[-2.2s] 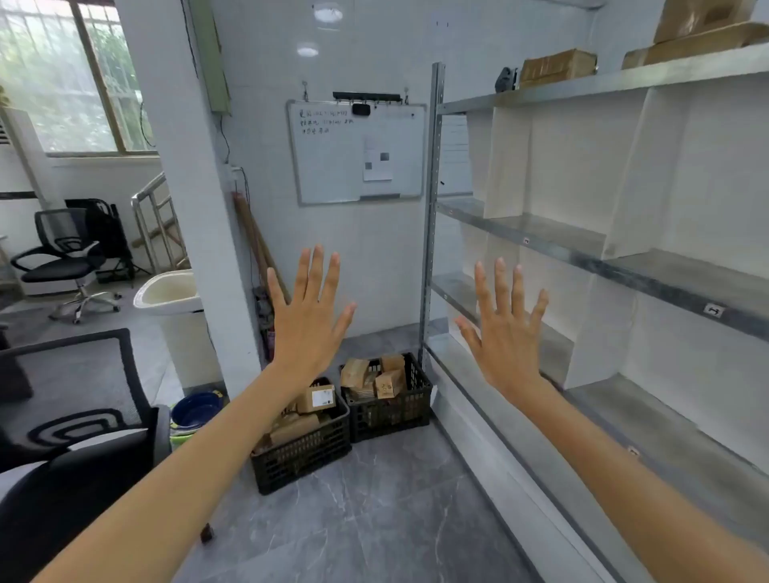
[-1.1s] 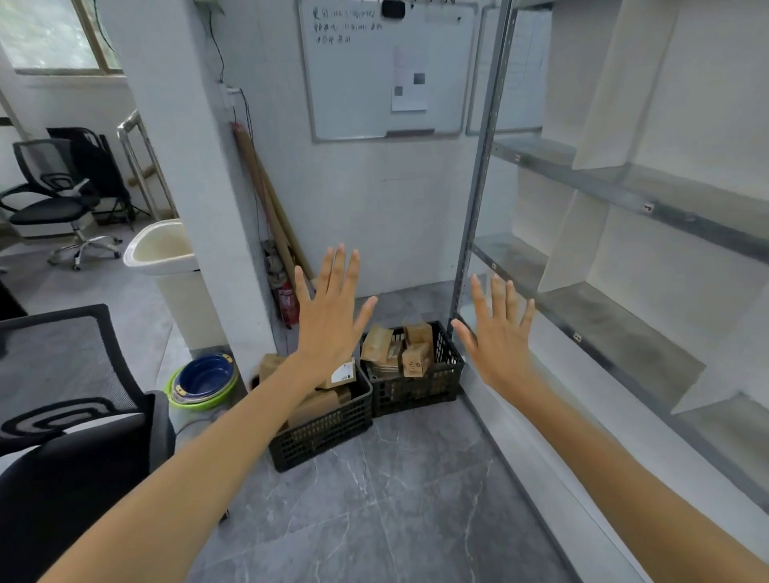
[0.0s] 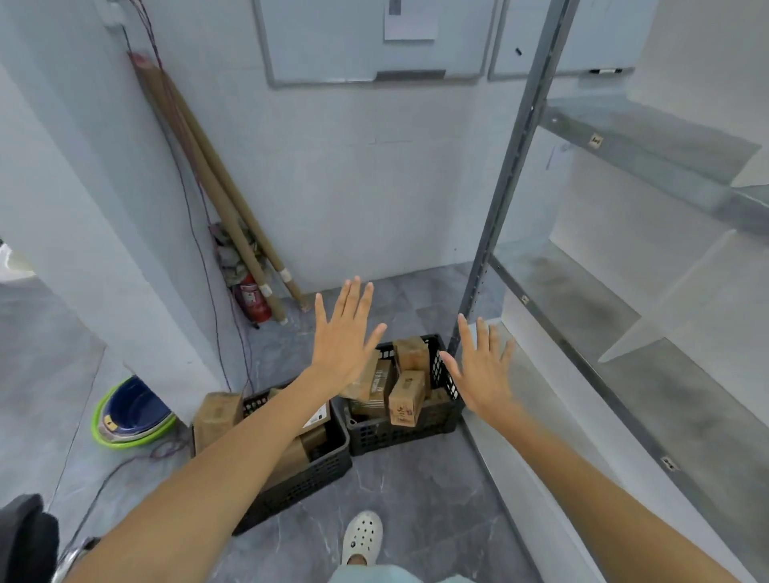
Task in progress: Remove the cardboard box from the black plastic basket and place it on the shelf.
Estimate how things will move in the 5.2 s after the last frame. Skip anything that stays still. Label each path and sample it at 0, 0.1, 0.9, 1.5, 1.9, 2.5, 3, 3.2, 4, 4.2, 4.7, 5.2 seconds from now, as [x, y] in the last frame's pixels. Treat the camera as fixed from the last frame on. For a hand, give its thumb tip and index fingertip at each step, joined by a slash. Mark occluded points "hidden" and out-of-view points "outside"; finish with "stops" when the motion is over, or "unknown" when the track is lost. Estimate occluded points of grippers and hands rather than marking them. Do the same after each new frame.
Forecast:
small narrow cardboard box with purple-printed tape: [407, 398] [407, 398] [407, 398] [404, 395] [416, 327] [440, 151] [475, 141] [487, 136] [525, 122] [531, 123] [524, 126] [524, 183]
left hand: [380, 321]/[365, 282] [377, 310]/[364, 274] [383, 345]/[380, 334] [397, 402]/[394, 397] [398, 320]/[404, 312] [449, 138]/[449, 122] [451, 123]/[449, 107] [432, 115]/[418, 102] [461, 109]/[464, 102] [457, 124]/[469, 97] [491, 122]/[495, 105] [516, 163]/[528, 137]
right hand: [443, 350]/[464, 316] [435, 339]/[456, 309] [423, 359]/[435, 356] [409, 403]/[410, 402] [432, 324]/[430, 320] [450, 141]/[477, 143] [499, 128]/[513, 136] [529, 124]/[529, 129] [597, 106]/[576, 121] [599, 107]/[577, 129] [584, 124]/[556, 151] [573, 186]/[564, 179]

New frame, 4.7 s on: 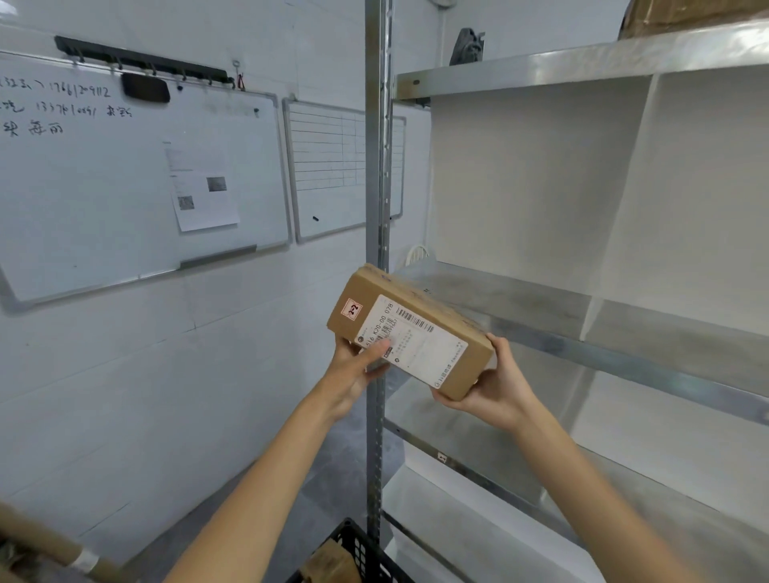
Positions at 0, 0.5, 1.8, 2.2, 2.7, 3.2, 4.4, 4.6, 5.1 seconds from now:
small narrow cardboard box with purple-printed tape: [411, 332] [439, 388] [677, 499] [645, 494] [636, 475] [629, 463] [621, 469] stops
left hand: [391, 348]/[377, 321] [433, 382]/[419, 340] [658, 456]/[659, 460] [638, 460]/[631, 461] [620, 440]/[627, 442] [615, 421]/[620, 425] [572, 447]/[584, 445] [487, 468]/[502, 466] [269, 525]/[284, 509]
right hand: [476, 330]/[449, 346] [490, 384]/[476, 377] [723, 482]/[690, 480] [679, 479]/[653, 479] [666, 461]/[646, 463] [659, 438]/[638, 440] [622, 464]/[609, 454] [542, 487]/[527, 481] [388, 508]/[374, 515]

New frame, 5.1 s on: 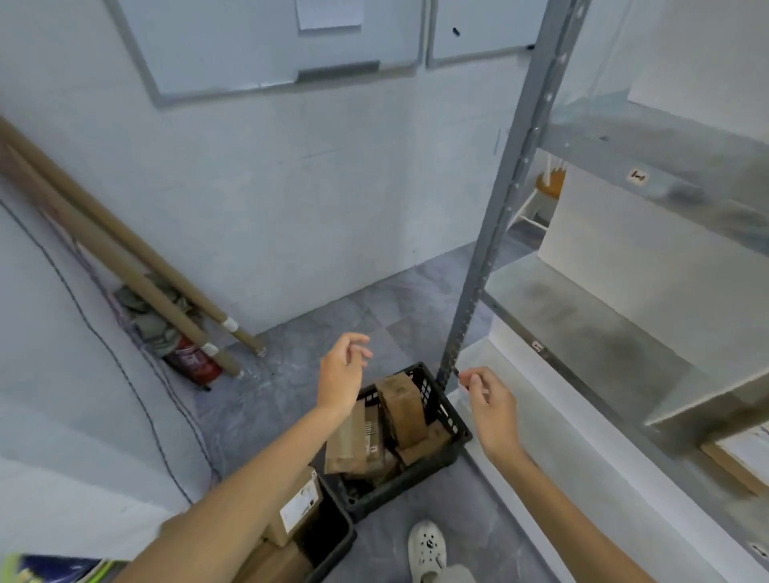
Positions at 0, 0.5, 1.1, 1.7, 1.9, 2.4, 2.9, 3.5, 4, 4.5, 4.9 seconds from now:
long cardboard box with yellow-edged label: [347, 441] [347, 441] [347, 441] [350, 421] [346, 382] [325, 212] [306, 125] [289, 126] [286, 140] [327, 165] [335, 138]
left hand: [357, 350]/[372, 342] [314, 370]/[321, 366] [320, 425]/[315, 419] [336, 429]/[337, 424] [329, 388]/[330, 391] [317, 220]/[308, 217] [319, 137]/[276, 128] [271, 106]/[243, 106] [251, 110]/[216, 117] [256, 136]/[247, 125] [285, 133]/[282, 140]
right hand: [472, 376]/[456, 377] [407, 371]/[399, 378] [374, 418]/[372, 425] [367, 428]/[366, 423] [369, 381]/[366, 375] [369, 212]/[360, 206] [350, 135]/[347, 130] [327, 136]/[317, 121] [328, 150]/[347, 135] [377, 136]/[385, 117] [388, 110]/[409, 109]

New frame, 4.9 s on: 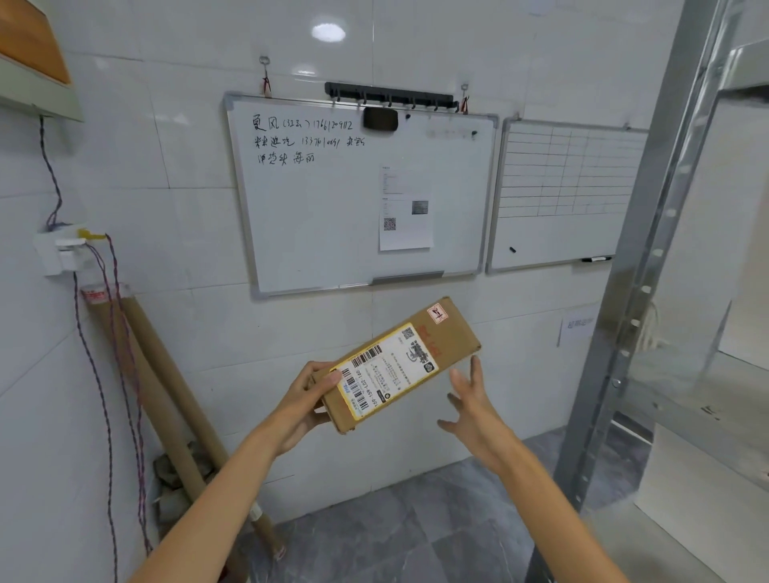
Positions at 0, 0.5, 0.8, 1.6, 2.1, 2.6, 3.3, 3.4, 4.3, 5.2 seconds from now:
long cardboard box with yellow-edged label: [394, 364] [453, 371] [477, 367] [684, 516] outside hidden outside outside [658, 563] [670, 546]
left hand: [345, 375]/[342, 373] [428, 410]/[422, 375] [447, 367]/[452, 361] [625, 468]/[637, 466] outside unknown
right hand: [449, 373]/[470, 350] [463, 360]/[487, 329] [491, 361]/[508, 326] [728, 536]/outside unknown

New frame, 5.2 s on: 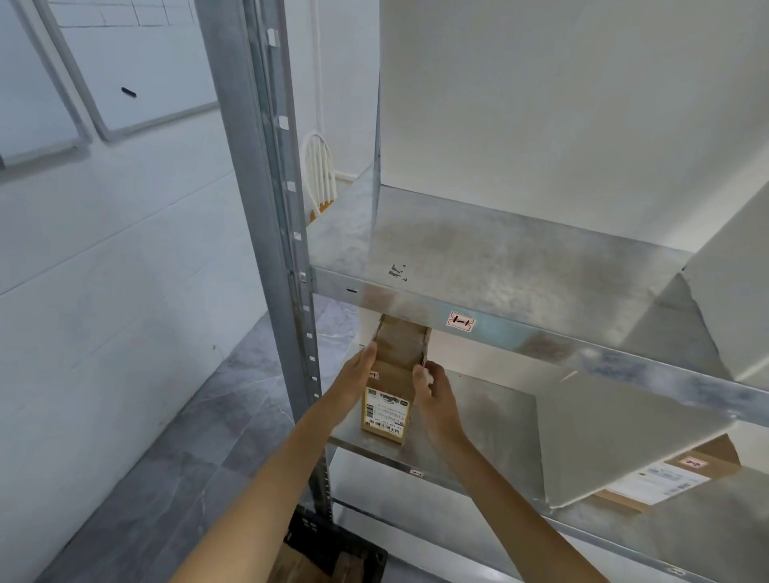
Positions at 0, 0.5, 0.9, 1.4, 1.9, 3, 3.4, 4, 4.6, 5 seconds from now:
left hand: [375, 340]/[390, 353] [310, 452]/[332, 448] outside outside outside outside outside unknown
right hand: [414, 365]/[414, 362] [423, 470]/[419, 439] outside outside outside outside [133, 534]/[114, 488] outside [125, 525]/[204, 318] [223, 489]/[235, 291]

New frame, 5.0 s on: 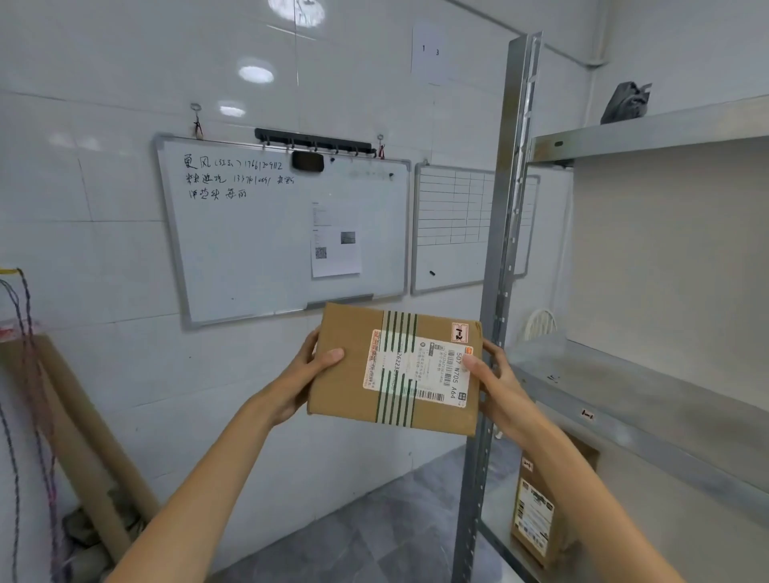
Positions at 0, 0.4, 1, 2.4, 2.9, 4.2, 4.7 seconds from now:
wide cardboard box with green-striped tape: [395, 368] [419, 352] [466, 376] outside outside outside hidden
left hand: [347, 352]/[340, 328] [370, 364]/[347, 345] [404, 357]/[423, 373] outside outside [676, 528]/[692, 506] [337, 569]/[343, 563]
right hand: [460, 363]/[470, 339] [448, 389]/[461, 380] [497, 385]/[525, 359] unknown

